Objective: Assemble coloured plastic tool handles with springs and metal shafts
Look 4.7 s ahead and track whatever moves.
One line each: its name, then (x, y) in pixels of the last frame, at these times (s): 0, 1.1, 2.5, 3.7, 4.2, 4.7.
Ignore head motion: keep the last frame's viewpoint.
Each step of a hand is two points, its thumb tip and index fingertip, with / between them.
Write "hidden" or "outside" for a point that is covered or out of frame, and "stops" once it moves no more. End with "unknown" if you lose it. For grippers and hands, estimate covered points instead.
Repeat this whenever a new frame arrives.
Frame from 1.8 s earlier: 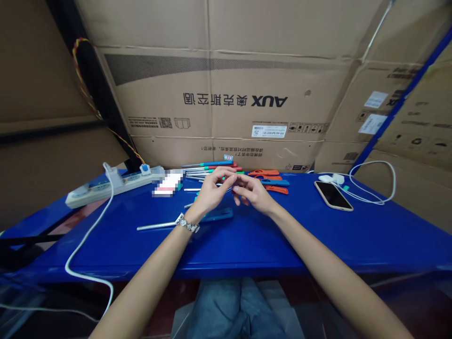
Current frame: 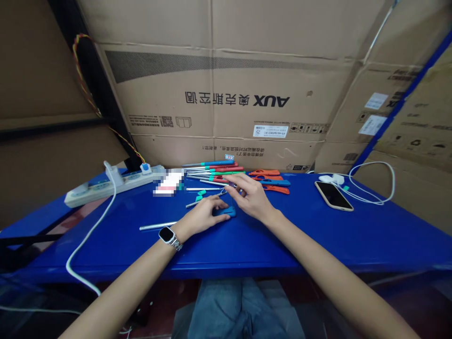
small clear-handled screwdriver: hidden (235, 193) (242, 209) stops
assembled blue lighter with metal shaft: (201, 218) (202, 218) (221, 184) (220, 171) (227, 172) (225, 175)
left hand: (231, 216)/(230, 209) (232, 216)/(230, 209) (224, 188)/(229, 178) (234, 186)/(231, 181) (240, 186)/(236, 182) (234, 189)/(237, 191)
right hand: (228, 188)/(222, 181) (229, 177)/(242, 179) (234, 189)/(230, 181) (241, 178)/(234, 172) (247, 178)/(241, 173) (242, 183)/(237, 177)

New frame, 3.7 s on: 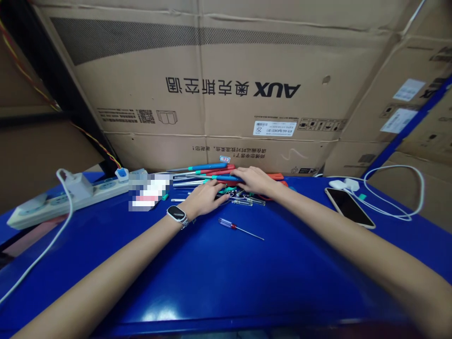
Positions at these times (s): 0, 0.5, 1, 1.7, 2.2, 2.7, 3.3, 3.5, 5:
assembled blue lighter with metal shaft: (213, 178) (222, 178) (220, 182) (222, 186) (223, 187) (221, 192) stops
blue plastic handle half: (286, 193) (286, 193) (286, 193) (286, 193) (286, 193) (286, 193) (286, 193) (286, 193) (271, 191)
metal shaft with wired igniter: hidden hidden hidden hidden (204, 218) (209, 217) (215, 216) (217, 216) (199, 232)
left hand: (230, 196)/(227, 188) (237, 195)/(233, 190) (229, 200)/(233, 201) (222, 195)/(225, 196) (214, 188)/(215, 188) (224, 209)/(229, 207) (219, 206)/(226, 205) (219, 207)/(225, 206) (252, 193)/(255, 190)
right hand: (239, 184)/(231, 177) (245, 184)/(239, 178) (240, 190)/(234, 183) (236, 187)/(233, 182) (253, 184)/(245, 184) (245, 212)/(236, 203) (250, 200)/(241, 195) (249, 202)/(245, 200) (277, 193)/(272, 185)

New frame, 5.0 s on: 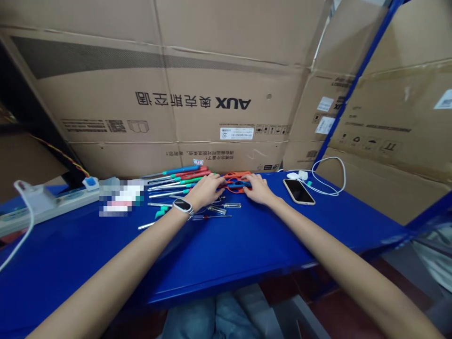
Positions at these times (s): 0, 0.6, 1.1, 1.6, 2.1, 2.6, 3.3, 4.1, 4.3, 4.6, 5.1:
blue plastic handle half: (237, 186) (244, 185) (187, 235) (193, 235) (193, 236) (190, 209) (195, 239) stops
blue plastic handle half: hidden hidden (189, 230) (189, 212) (181, 211) (186, 202) (191, 193) (198, 193) stops
metal shaft with wired igniter: (166, 221) (166, 221) (166, 221) (166, 221) (166, 221) (166, 221) (166, 221) (181, 214) (180, 214) (183, 202) (180, 195)
left hand: (222, 189)/(225, 187) (228, 184)/(229, 184) (172, 241)/(180, 237) (164, 211)/(169, 212) (154, 211)/(160, 214) (163, 222)/(163, 230) (174, 236)/(171, 240) (180, 203)/(186, 203) (183, 209)/(185, 209) (184, 198)/(186, 199) (186, 193)/(191, 190)
right hand: (245, 188)/(241, 182) (242, 187)/(237, 177) (195, 238)/(189, 231) (201, 214)/(204, 204) (203, 238)/(204, 232) (222, 196)/(226, 196) (200, 192)/(197, 190) (211, 207)/(213, 205) (208, 201)/(206, 198) (211, 199)/(209, 192) (212, 203)/(210, 197)

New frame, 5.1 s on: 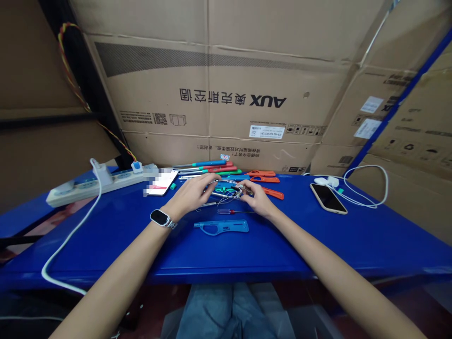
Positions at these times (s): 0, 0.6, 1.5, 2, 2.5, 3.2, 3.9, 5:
metal shaft with wired igniter: (219, 184) (206, 208) (216, 219) (218, 219) (218, 219) (215, 221) (221, 221) (220, 222)
left hand: (216, 184)/(220, 182) (205, 210)/(208, 210) (218, 227)/(218, 227) (214, 228)/(222, 229) (214, 230)/(226, 233) (223, 221)/(227, 214) (232, 230)/(233, 217) (225, 231)/(227, 222)
right hand: (239, 197)/(236, 191) (226, 218)/(229, 221) (222, 222)/(225, 227) (225, 221)/(226, 226) (228, 225)/(225, 222) (236, 221)/(234, 218) (239, 224)/(237, 222) (234, 221)/(226, 220)

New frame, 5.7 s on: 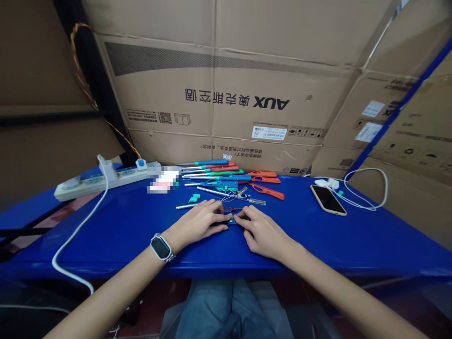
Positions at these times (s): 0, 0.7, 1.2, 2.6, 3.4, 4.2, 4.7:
blue plastic handle half: (230, 222) (221, 217) (215, 215) (218, 216) (221, 216) stops
metal shaft with wired igniter: (225, 220) (205, 217) (205, 213) (210, 212) (212, 212) (219, 211) (219, 210)
left hand: (227, 227)/(233, 220) (210, 221)/(213, 212) (207, 215)/(212, 214) (208, 213)/(215, 214) (210, 213)/(213, 216) (220, 211)/(221, 216) (219, 211)/(219, 216)
right hand: (244, 228)/(232, 222) (237, 211)/(233, 212) (216, 218)/(213, 214) (220, 211)/(217, 214) (224, 209)/(222, 212) (230, 207)/(224, 207) (230, 210)/(228, 214)

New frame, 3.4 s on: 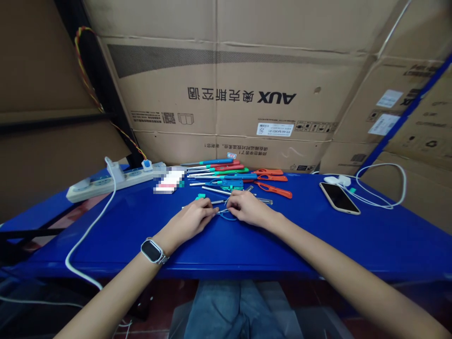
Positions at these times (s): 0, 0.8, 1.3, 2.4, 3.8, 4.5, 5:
metal shaft with wired igniter: (218, 212) (226, 211) (226, 209) (227, 210) (230, 208) (230, 210) (226, 209)
left hand: (216, 213)/(220, 215) (226, 210)/(228, 215) (225, 211)/(226, 216) (220, 211)/(225, 215) (227, 207)/(225, 215) (220, 215)/(232, 212) (219, 215)/(226, 212)
right hand: (230, 208)/(229, 211) (237, 207)/(230, 207) (236, 209)/(235, 214) (240, 210)/(236, 214) (243, 210)/(239, 214) (250, 219)/(236, 215) (239, 218)/(238, 215)

